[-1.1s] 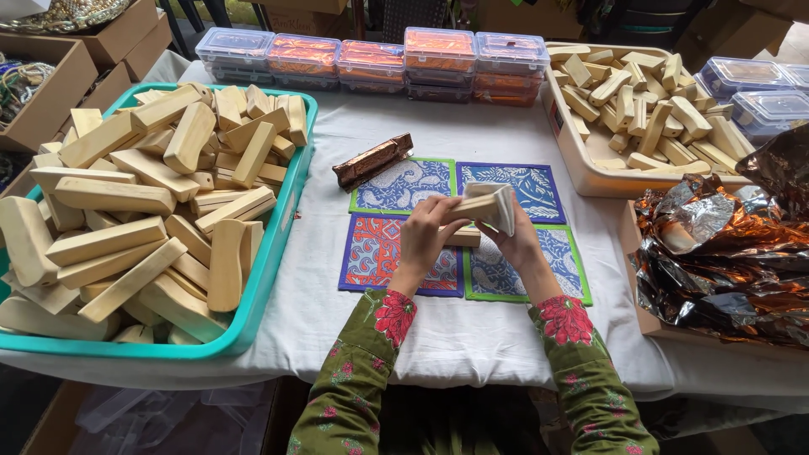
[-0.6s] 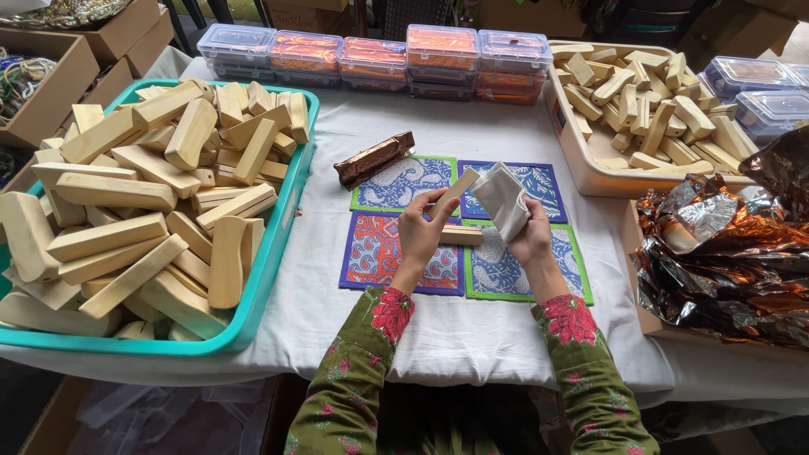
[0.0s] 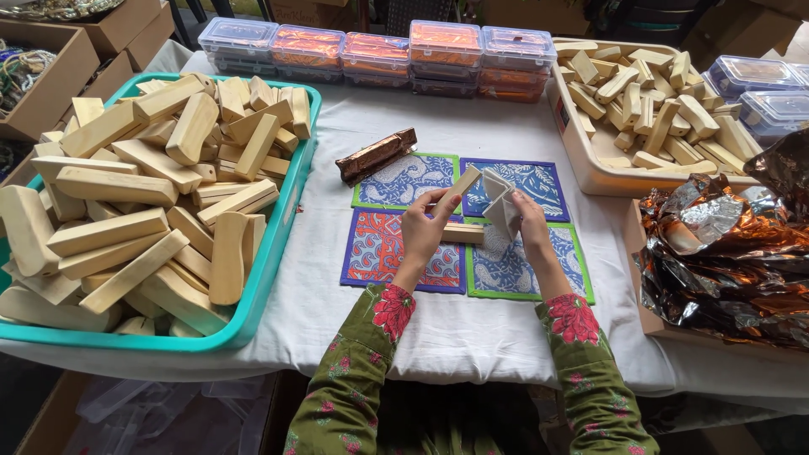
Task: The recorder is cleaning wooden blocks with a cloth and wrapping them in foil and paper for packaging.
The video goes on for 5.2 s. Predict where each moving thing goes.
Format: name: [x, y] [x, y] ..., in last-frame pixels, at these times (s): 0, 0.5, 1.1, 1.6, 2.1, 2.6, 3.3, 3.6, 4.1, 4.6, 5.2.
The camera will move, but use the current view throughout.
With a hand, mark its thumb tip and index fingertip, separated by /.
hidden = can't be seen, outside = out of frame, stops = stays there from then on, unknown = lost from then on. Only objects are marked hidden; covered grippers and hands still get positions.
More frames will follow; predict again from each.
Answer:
white cloth: [498, 202] [480, 214] [506, 199] [490, 211] [468, 221] [512, 215] [474, 203] [467, 208] [505, 205] [474, 209] [493, 212]
pale wooden block: [455, 191] [454, 203] [434, 202] [470, 198] [472, 191] [501, 220] [493, 207] [470, 188] [492, 220] [487, 200] [473, 214]
pale wooden block: [461, 234] [461, 234] [461, 234] [461, 234] [461, 234] [461, 234] [461, 234] [461, 234] [461, 234] [449, 218] [436, 201]
left hand: [458, 197]/[449, 191] [478, 214]/[456, 203] [426, 198]/[428, 197] [481, 226]/[477, 208] [482, 232]/[456, 181] [486, 228]/[485, 210] [496, 240]/[464, 181] [481, 227]/[436, 167] [467, 213]/[471, 198] [485, 227]/[465, 182] [444, 210]/[430, 203]
right hand: [518, 194]/[503, 190] [481, 213]/[473, 188] [536, 190]/[530, 164] [506, 199]/[499, 185] [485, 205]/[475, 191] [525, 192]/[516, 189] [510, 194]/[492, 183] [481, 205]/[478, 182] [521, 190]/[511, 191] [501, 197]/[483, 191] [499, 199]/[493, 192]

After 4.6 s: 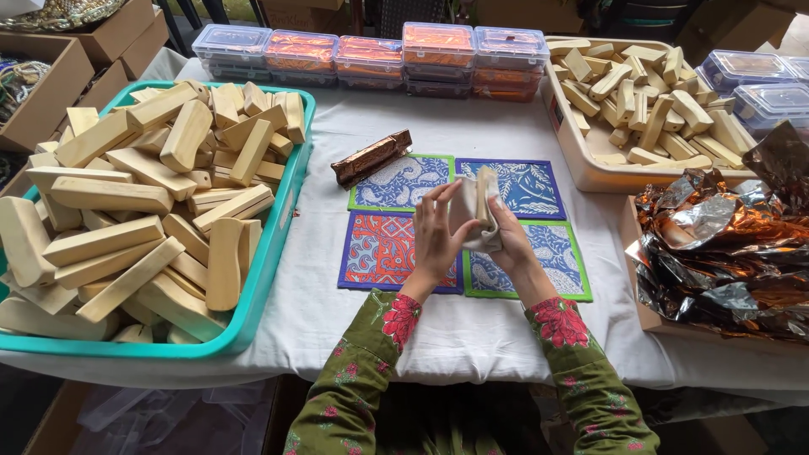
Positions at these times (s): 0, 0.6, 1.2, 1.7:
white cloth: [471, 209] [490, 211] [501, 197] [467, 206]
pale wooden block: [484, 200] [470, 214] [468, 202] hidden
pale wooden block: [448, 220] [433, 201] [501, 219] [472, 187]
left hand: [482, 227]/[462, 182] [441, 210]/[427, 203] [492, 243]/[492, 219] [476, 228]/[441, 176]
right hand: [498, 196]/[480, 190] [496, 198]/[490, 191] [528, 186]/[517, 175] [478, 204]/[479, 182]

